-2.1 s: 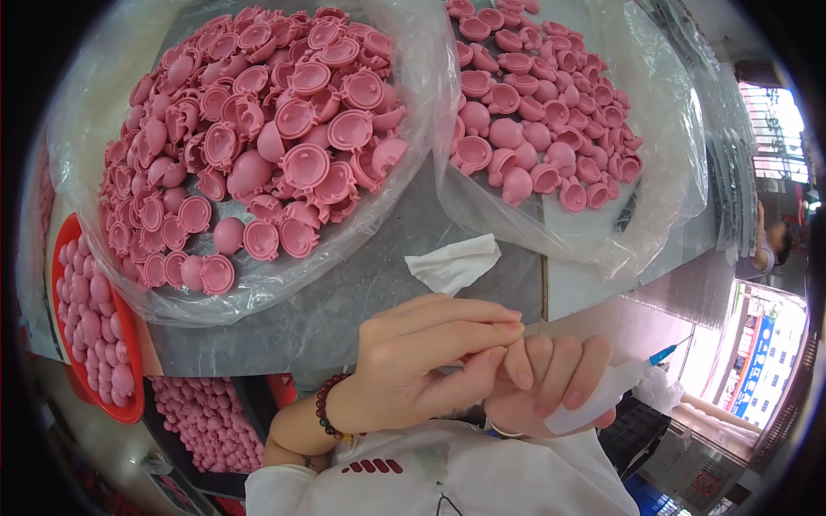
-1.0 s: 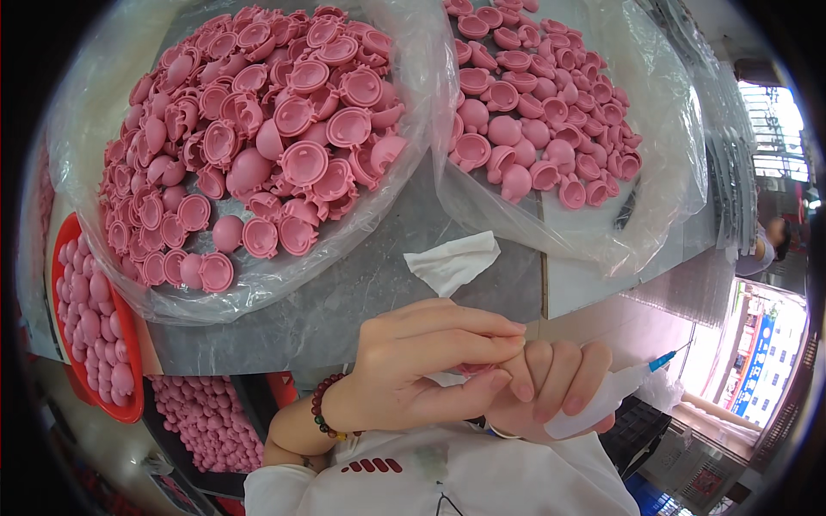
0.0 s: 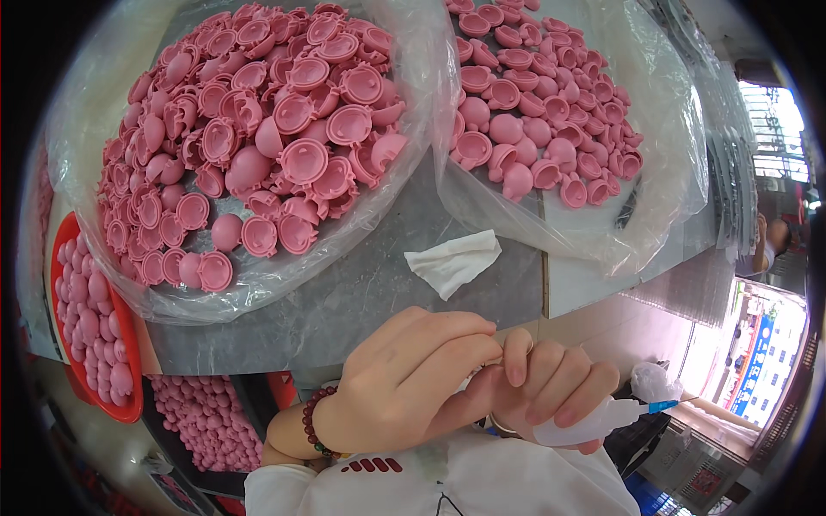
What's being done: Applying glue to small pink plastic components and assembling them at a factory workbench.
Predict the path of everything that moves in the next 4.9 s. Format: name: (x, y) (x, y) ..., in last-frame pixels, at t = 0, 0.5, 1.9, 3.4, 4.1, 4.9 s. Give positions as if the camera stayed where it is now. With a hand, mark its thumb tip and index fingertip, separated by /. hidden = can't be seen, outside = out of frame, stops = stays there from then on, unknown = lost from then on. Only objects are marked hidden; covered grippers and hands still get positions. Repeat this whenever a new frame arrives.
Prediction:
white glue bottle with blue nozzle: (591, 422) (582, 422) (593, 391) (607, 355) (603, 361) (603, 381)
left hand: (473, 361)/(484, 352) (463, 356)/(478, 351) (460, 357)/(475, 353) (469, 364)/(511, 352) (466, 359)/(517, 350) (472, 367)/(509, 351)
right hand: (602, 445)/(569, 417) (587, 450)/(555, 421) (612, 413)/(571, 402) (630, 365)/(586, 380) (627, 373)/(582, 385) (621, 400)/(577, 401)

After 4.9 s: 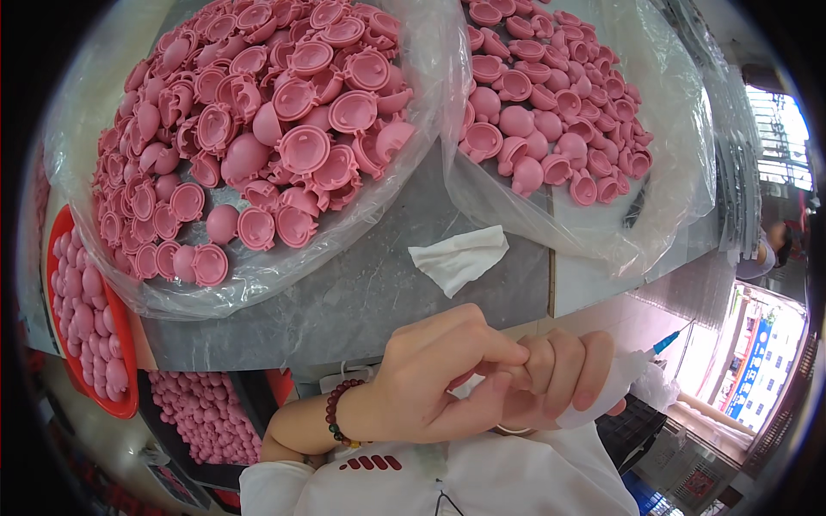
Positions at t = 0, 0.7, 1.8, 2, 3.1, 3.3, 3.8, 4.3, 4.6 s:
white glue bottle with blue nozzle: (609, 386) (613, 374) (488, 305) (484, 312) (612, 394) (566, 400) (559, 397) (579, 383) (594, 363)
pink half-shell with stepped rim: hidden (456, 371) hidden hidden (406, 311) (409, 314) (413, 318) (416, 321) (407, 317)
left hand: (476, 369)/(515, 353) (463, 357)/(496, 338) (340, 299)/(329, 243) (341, 295)/(330, 233) (393, 348)/(393, 268) (397, 351)/(397, 272) (398, 353)/(402, 278) (406, 355)/(398, 276) (392, 353)/(394, 278)
right hand: (626, 405)/(582, 405) (621, 413)/(565, 408) (484, 358)/(441, 311) (476, 370)/(439, 323) (529, 430)/(546, 357) (469, 437)/(502, 344) (486, 433)/(493, 337) (480, 408)/(509, 324) (503, 384)/(533, 300)

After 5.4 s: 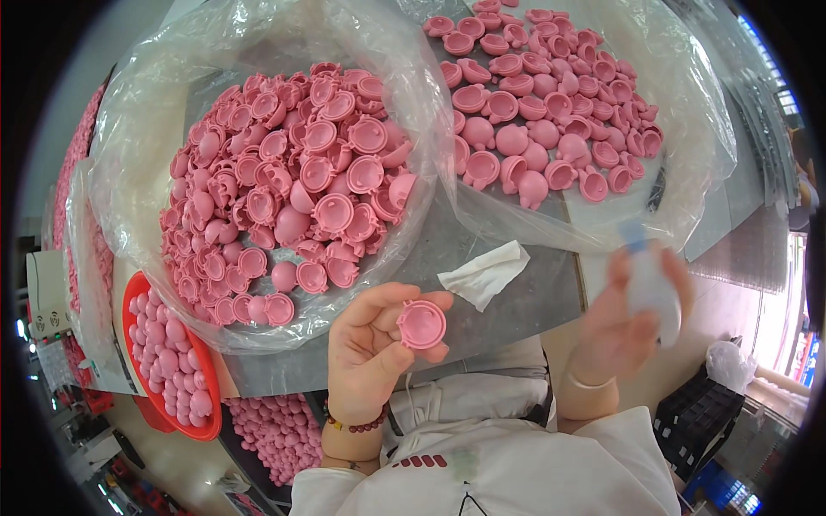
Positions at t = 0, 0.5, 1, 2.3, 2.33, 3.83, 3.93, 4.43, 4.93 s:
white glue bottle with blue nozzle: (652, 292) (714, 219) (711, 219) (711, 219) (711, 219) (711, 219) (711, 219) (730, 253) (699, 213)
pink half-shell with stepped rim: (421, 324) (424, 330) (424, 327) (438, 344) (437, 347) (155, 369) (166, 371) (166, 371) hidden
pink domed half-shell: (621, 179) (621, 179) (633, 200) (441, 338) (440, 341) (154, 366) (164, 368) (164, 368) hidden
round red tray: (172, 356) (172, 356) (172, 356) (172, 356) (172, 356) (172, 356) (172, 356) (181, 353) (225, 462)
batch of assembled pink balls: (169, 357) (169, 357) (169, 357) (169, 357) (169, 357) (169, 357) (169, 357) (178, 355) (230, 462)
left hand: (406, 352)/(406, 288) (412, 356)/(409, 296) (414, 352)/(404, 284) (454, 367)/(446, 304) (454, 369)/(445, 308) (175, 365)/(147, 362) (177, 357)/(146, 350) (184, 419)/(166, 425) (259, 505)/(241, 493)
right hand: (656, 321)/(669, 251) (707, 214)/(729, 213) (622, 211)/(627, 174) (471, 388)/(475, 291) (464, 392)/(465, 287) (730, 235)/(742, 235) (715, 219)/(729, 218) (741, 233)/(733, 214) (733, 193)/(695, 154)

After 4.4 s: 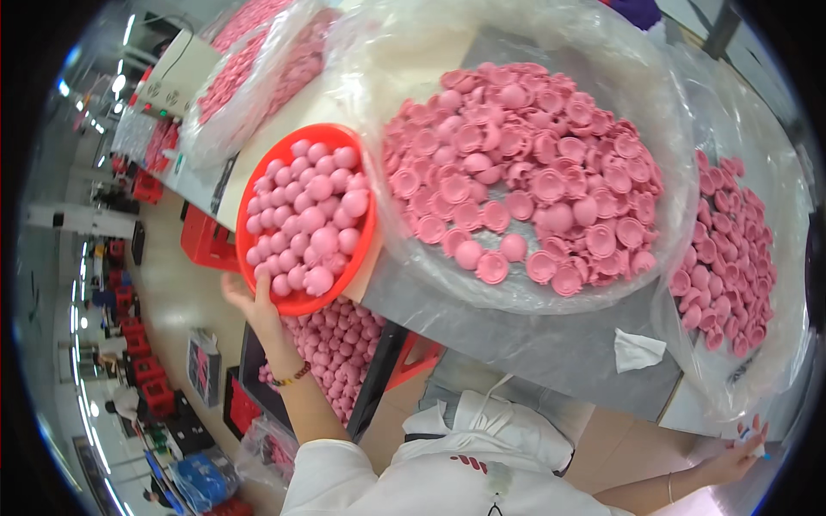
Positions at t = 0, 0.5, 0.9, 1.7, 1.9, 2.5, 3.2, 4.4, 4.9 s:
white glue bottle with blue nozzle: (749, 442) (758, 391) (755, 379) (744, 394) (745, 377) (751, 343) hidden (681, 406) (691, 411)
round red tray: (306, 219) (246, 332) (251, 339) (285, 197) (291, 175) stops
batch of assembled pink balls: (306, 219) (249, 334) (261, 334) (272, 352) (272, 352) (272, 352) (266, 346) hidden hidden
left hand: (260, 273)/(235, 263) (242, 387)/(233, 365) (257, 379)/(234, 369) (232, 267)/(221, 257) (270, 289)/(249, 285) (314, 381)/(299, 378) (319, 279)/(298, 271) (506, 133)/(493, 88) (551, 161)/(544, 132)
right hand: (763, 433)/(766, 419) (780, 390)/(775, 356) (780, 375)/(769, 341) (757, 372)/(765, 364) (746, 369)/(765, 367) (752, 338)/(774, 345) (735, 348)/(761, 361) (683, 418)/(683, 385) (695, 423)/(691, 390)

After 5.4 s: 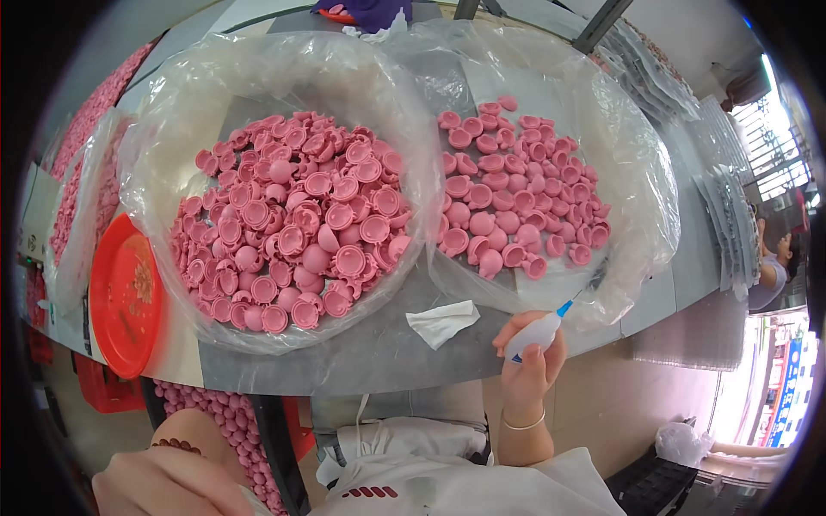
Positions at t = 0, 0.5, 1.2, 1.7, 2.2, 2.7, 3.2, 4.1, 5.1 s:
white glue bottle with blue nozzle: (534, 335) (531, 335) (676, 306) (651, 292) stops
clear plastic bag: (545, 178) (545, 178) (545, 178) (545, 178) (535, 176) (614, 76) (616, 73) (650, 65) (686, 66)
small pile of pink half-shells: (519, 191) (519, 191) (519, 191) (519, 191) (519, 191) (601, 129) (560, 142) (525, 178) (519, 190)
left hand: outside outside outside outside/(419, 510) (440, 60)/(428, 55) (488, 3)/(477, 5) (436, 8)/(441, 9) outside outside
right hand: (538, 346)/(520, 319) (535, 346)/(517, 319) (675, 303)/(674, 297) (686, 295)/(703, 294) (635, 161)/(645, 134) (708, 81)/(714, 54) (738, 82)/(741, 57) unknown

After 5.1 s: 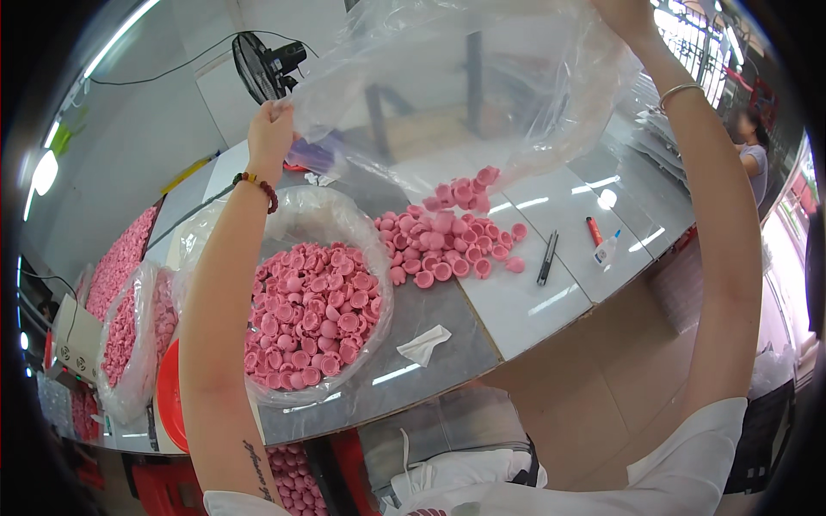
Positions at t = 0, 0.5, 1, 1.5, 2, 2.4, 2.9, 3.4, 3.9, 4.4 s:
clear plastic bag: (465, 90) (481, 93) (670, 137) (660, 399) (535, 358) (527, 364) hidden hidden hidden hidden
small pile of pink half-shells: (449, 235) (458, 245) (458, 245) (458, 245) (458, 245) (458, 245) (458, 245) (454, 245) (455, 263) (461, 258)
left hand: (292, 108)/(294, 111) (308, 104)/(293, 105) (380, 187)/(367, 158) (438, 365)/(460, 336) (371, 369)/(386, 348) (348, 355)/(362, 332) (363, 327)/(376, 298) (462, 270)/(455, 229) (419, 220)/(393, 195) (422, 249)/(414, 214)
right hand: outside (616, 2)/outside (761, 179)/(756, 177) (620, 383)/(623, 377) (498, 363)/(498, 360) (494, 358)/(492, 359) (545, 392)/(538, 389) (660, 297)/(655, 290) (512, 315)/(522, 269) (600, 251)/(614, 241)

